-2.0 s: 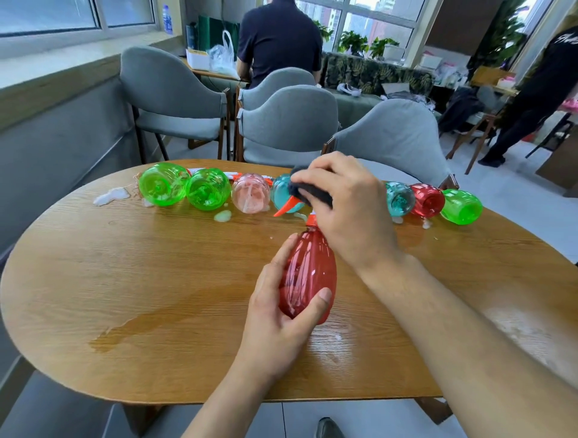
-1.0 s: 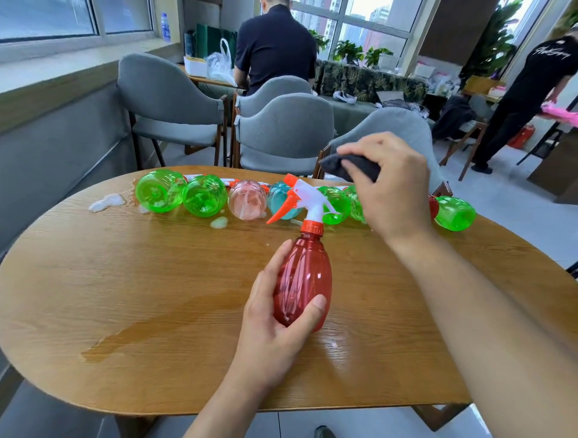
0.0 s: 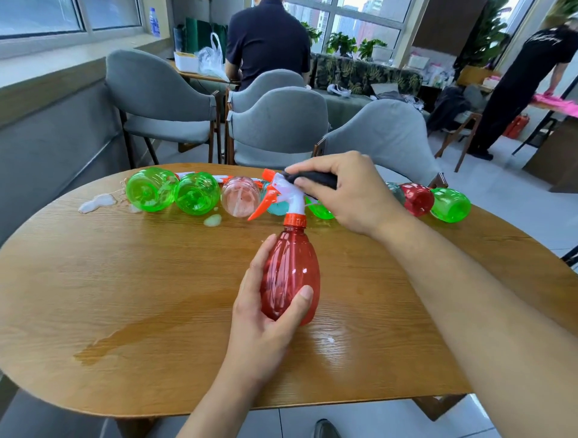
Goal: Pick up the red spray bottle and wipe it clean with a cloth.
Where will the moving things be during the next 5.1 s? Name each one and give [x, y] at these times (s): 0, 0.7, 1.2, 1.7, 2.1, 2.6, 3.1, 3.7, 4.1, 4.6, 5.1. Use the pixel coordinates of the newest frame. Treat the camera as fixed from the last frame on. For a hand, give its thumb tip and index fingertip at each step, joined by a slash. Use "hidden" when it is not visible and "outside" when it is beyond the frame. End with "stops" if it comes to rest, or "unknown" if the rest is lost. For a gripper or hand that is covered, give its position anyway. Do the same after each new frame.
red spray bottle: [291, 266] [295, 268] [294, 266] [326, 263] [381, 283] [492, 305] outside outside outside outside outside
dark gray cloth: [313, 179] [326, 199] [317, 222] [367, 233] [451, 276] [549, 317] outside outside outside outside outside
left hand: [308, 290]/[277, 237] [311, 291]/[280, 238] [307, 289]/[280, 239] [366, 322]/[304, 220] [411, 314]/[365, 232] [510, 346]/[442, 228] outside/[531, 251] outside outside outside outside
right hand: [299, 182]/[288, 172] [319, 199]/[312, 188] [309, 222]/[300, 211] [347, 226]/[338, 213] [429, 265]/[423, 241] [534, 314]/[529, 289] outside outside outside outside outside

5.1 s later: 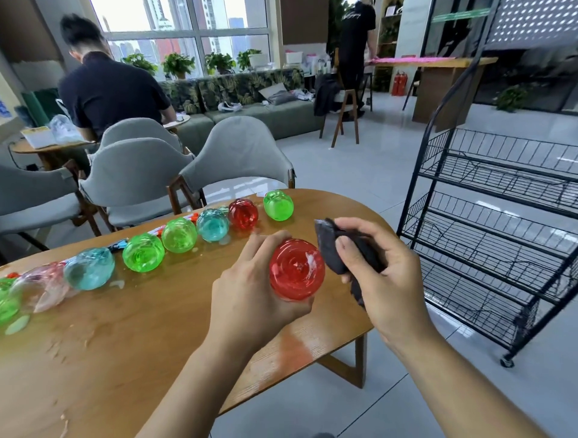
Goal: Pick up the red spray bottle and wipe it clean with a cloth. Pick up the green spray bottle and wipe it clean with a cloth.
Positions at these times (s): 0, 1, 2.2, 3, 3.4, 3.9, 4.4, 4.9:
red spray bottle: [295, 268] [312, 250] [347, 214] stops
dark gray cloth: [349, 253] [370, 274] [369, 225] [316, 245] [143, 287] outside [28, 325] [9, 307]
left hand: [320, 302]/[293, 234] [335, 280]/[311, 215] [344, 222]/[335, 198] [302, 241]/[297, 217] [138, 279]/[121, 253] outside outside outside
right hand: [341, 239]/[337, 227] [362, 254]/[349, 239] [368, 215]/[361, 205] [304, 240]/[312, 233] [132, 259]/[136, 256] outside [8, 314]/[10, 301] [9, 334]/outside

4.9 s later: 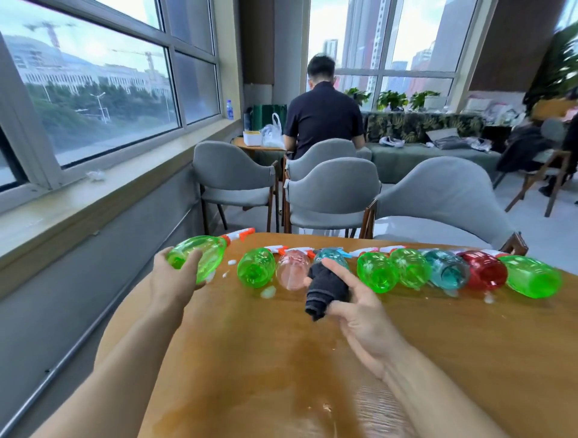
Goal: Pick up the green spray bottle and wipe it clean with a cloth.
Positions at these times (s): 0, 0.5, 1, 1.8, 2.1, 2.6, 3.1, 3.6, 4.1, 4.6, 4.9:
dark gray cloth: [325, 289] [384, 304] [429, 341] [427, 324] [415, 329] [388, 333] [388, 338] [370, 363] [412, 332] [366, 378] [398, 338]
green spray bottle: [199, 256] [325, 283] [360, 328] [385, 351] [375, 348] [366, 356] [364, 350] [355, 337] [366, 342] [350, 337] [371, 355]
left hand: [197, 249]/[177, 249] [306, 300]/[306, 284] [360, 325]/[355, 304] [398, 361]/[379, 312] [375, 350]/[362, 317] [357, 345]/[350, 313] [357, 339]/[350, 310] [340, 327]/[339, 303] [350, 336]/[353, 309] [338, 324]/[336, 305] [360, 341]/[359, 312]
right hand: [319, 312]/[318, 265] [373, 290]/[376, 292] [429, 307]/[415, 299] [411, 314]/[401, 299] [399, 313]/[390, 303] [383, 318]/[370, 302] [385, 327]/[373, 303] [360, 367]/[350, 343] [417, 306]/[402, 287] [359, 378]/[344, 358] [391, 329]/[377, 310]

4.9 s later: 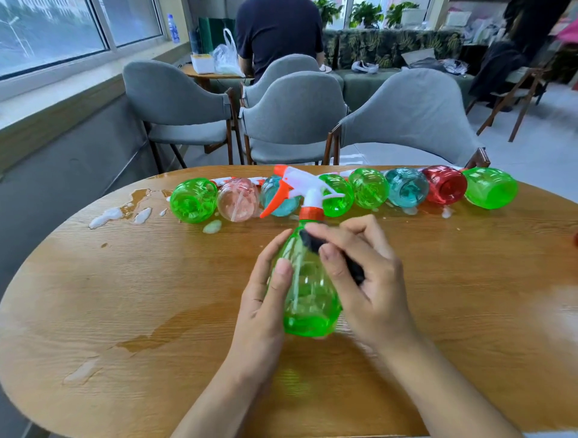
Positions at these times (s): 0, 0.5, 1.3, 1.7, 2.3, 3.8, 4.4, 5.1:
dark gray cloth: [336, 253] [344, 247] [333, 253] [331, 263] [337, 266] [333, 253] [336, 256] [310, 285]
green spray bottle: [307, 275] [312, 277] [305, 269] [302, 278] [303, 286] [303, 285] [305, 290] [279, 261]
left hand: [292, 260]/[296, 230] [290, 261]/[299, 236] [287, 249]/[289, 222] [279, 259]/[288, 235] [275, 267]/[290, 241] [278, 261]/[296, 243] [287, 267]/[299, 245] [263, 248]/[275, 234]
right hand: [328, 244]/[313, 225] [335, 232]/[321, 216] [324, 243]/[309, 223] [324, 250]/[309, 229] [328, 250]/[312, 228] [324, 236]/[307, 219] [327, 240]/[310, 223] [314, 280]/[299, 261]

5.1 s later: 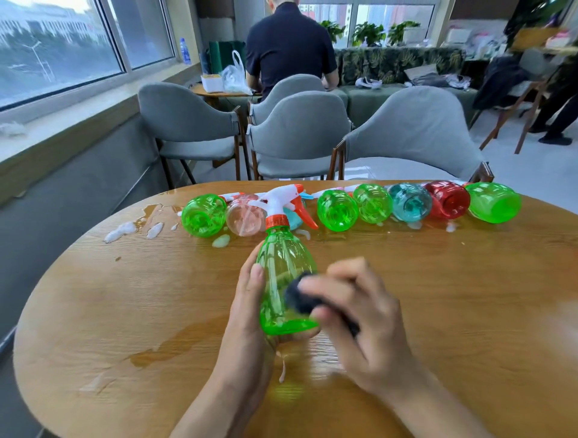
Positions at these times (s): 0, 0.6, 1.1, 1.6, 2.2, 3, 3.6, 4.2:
dark gray cloth: [316, 300] [337, 273] [330, 291] [352, 274] [317, 295] [334, 284] [366, 285] [329, 280]
green spray bottle: [286, 275] [313, 303] [305, 299] [310, 287] [295, 287] [310, 296] [288, 277] [307, 296]
left hand: [271, 263]/[282, 249] [293, 278]/[303, 258] [281, 273]/[301, 259] [280, 267]/[306, 250] [278, 270]/[286, 242] [288, 278]/[299, 248] [250, 266]/[285, 254] [291, 280]/[298, 251]
right hand: [319, 295]/[305, 276] [330, 257]/[314, 245] [326, 278]/[309, 261] [354, 257]/[333, 240] [309, 291]/[294, 273] [328, 272]/[315, 253] [370, 261]/[351, 248] [317, 274]/[312, 254]

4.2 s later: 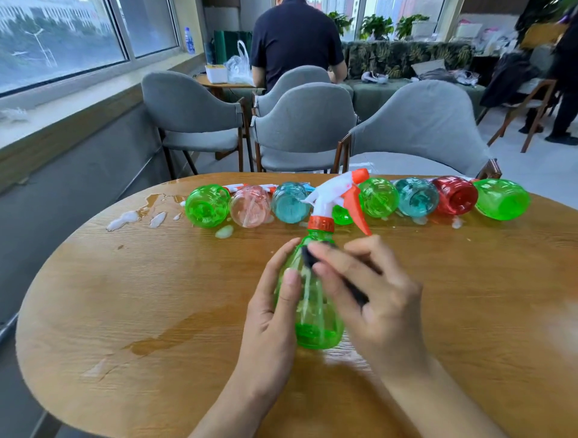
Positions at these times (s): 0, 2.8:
dark gray cloth: [336, 271] [356, 264]
green spray bottle: [312, 287] [321, 296]
left hand: [297, 271]/[304, 242] [292, 273]/[316, 251]
right hand: [323, 264]/[319, 244] [348, 247]/[334, 230]

